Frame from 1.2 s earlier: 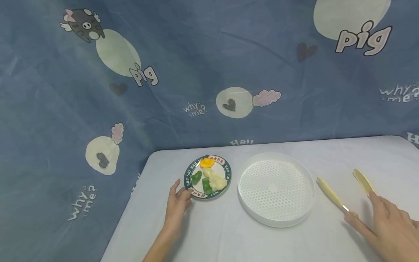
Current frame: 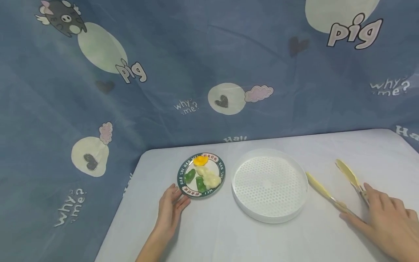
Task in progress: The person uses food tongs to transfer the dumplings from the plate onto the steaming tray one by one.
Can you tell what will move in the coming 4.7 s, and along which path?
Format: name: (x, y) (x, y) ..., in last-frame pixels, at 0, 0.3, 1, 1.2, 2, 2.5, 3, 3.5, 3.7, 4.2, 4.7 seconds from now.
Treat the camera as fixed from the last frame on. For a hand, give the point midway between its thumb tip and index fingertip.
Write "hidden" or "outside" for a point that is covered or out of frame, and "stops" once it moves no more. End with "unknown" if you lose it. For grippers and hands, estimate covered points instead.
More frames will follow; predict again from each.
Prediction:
yellow-tipped metal tongs: (351, 199) (350, 199) (354, 192) (354, 189) (358, 191) (354, 185) (327, 190) (300, 189) (287, 189) (261, 192) (246, 194)
right hand: (346, 198) (349, 205) (353, 199) (355, 198) (355, 197) (348, 197) (315, 197) (290, 193) (278, 195) (255, 198) (240, 199)

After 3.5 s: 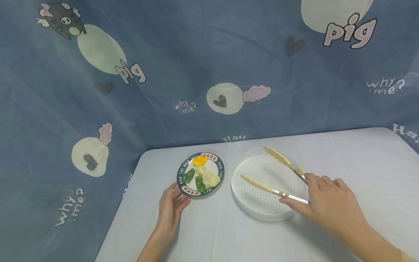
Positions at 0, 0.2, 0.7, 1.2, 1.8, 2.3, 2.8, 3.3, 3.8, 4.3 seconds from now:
yellow-tipped metal tongs: (292, 183) (280, 185) (255, 189) (241, 192) (232, 191) (232, 190) (229, 195) (230, 195) (231, 196) (242, 195)
right hand: (288, 191) (277, 193) (253, 196) (238, 198) (231, 197) (231, 197) (227, 201) (229, 200) (229, 201) (241, 199)

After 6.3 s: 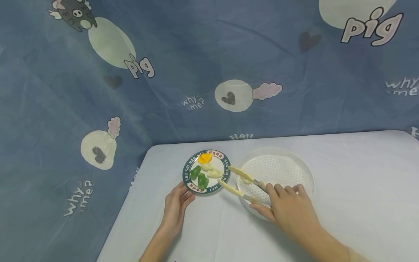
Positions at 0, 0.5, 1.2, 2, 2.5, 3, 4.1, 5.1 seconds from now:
yellow-tipped metal tongs: (257, 193) (240, 197) (228, 192) (220, 187) (222, 188) (228, 187) (270, 175) (278, 179)
green dumpling: (203, 181) (203, 181) (203, 181) (203, 181) (203, 181) (206, 177) (243, 159) (253, 168)
right hand: (253, 198) (238, 203) (226, 197) (219, 193) (220, 193) (225, 191) (265, 181) (275, 189)

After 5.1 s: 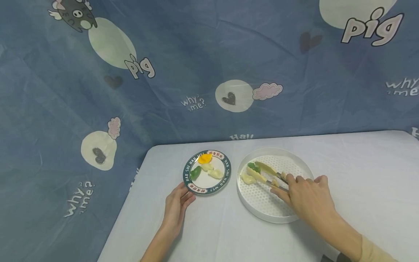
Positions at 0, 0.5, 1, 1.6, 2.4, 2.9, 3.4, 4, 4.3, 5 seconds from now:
yellow-tipped metal tongs: (279, 180) (277, 175) (261, 177) (240, 182) (231, 178) (231, 180) (232, 186) (244, 186) (257, 179) (283, 173)
white dumpling: (215, 174) (215, 174) (215, 174) (215, 174) (215, 174) (215, 175) (213, 179) (217, 174) (229, 164) (257, 158)
right hand: (276, 189) (271, 179) (257, 182) (236, 187) (229, 187) (229, 188) (230, 191) (240, 191) (254, 183) (278, 178)

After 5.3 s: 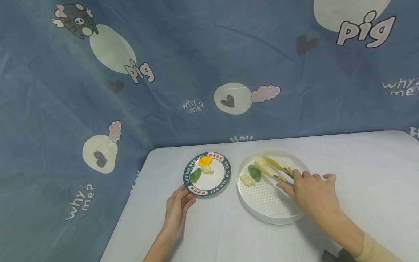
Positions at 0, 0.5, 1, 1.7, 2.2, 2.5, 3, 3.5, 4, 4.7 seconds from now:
yellow-tipped metal tongs: (285, 175) (286, 175) (271, 176) (240, 183) (231, 180) (228, 177) (225, 176) (225, 176) (228, 178) (254, 173)
white dumpling: (207, 170) (207, 170) (207, 170) (207, 170) (207, 170) (207, 170) (207, 170) (207, 169) (207, 171) (228, 161)
right hand: (281, 182) (282, 184) (268, 186) (237, 189) (229, 185) (225, 183) (223, 183) (223, 183) (225, 183) (251, 178)

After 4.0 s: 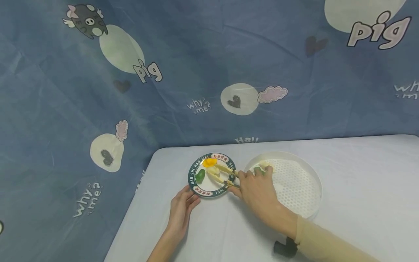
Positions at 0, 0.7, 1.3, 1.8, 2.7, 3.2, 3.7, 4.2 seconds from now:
yellow-tipped metal tongs: (234, 179) (261, 175) (300, 180) (303, 191) (294, 184) (266, 181) (238, 186) (223, 183)
white dumpling: (213, 172) (235, 163) (270, 167) (276, 178) stops
right hand: (231, 184) (257, 180) (295, 190) (299, 200) (288, 190) (261, 188) (234, 191) (220, 187)

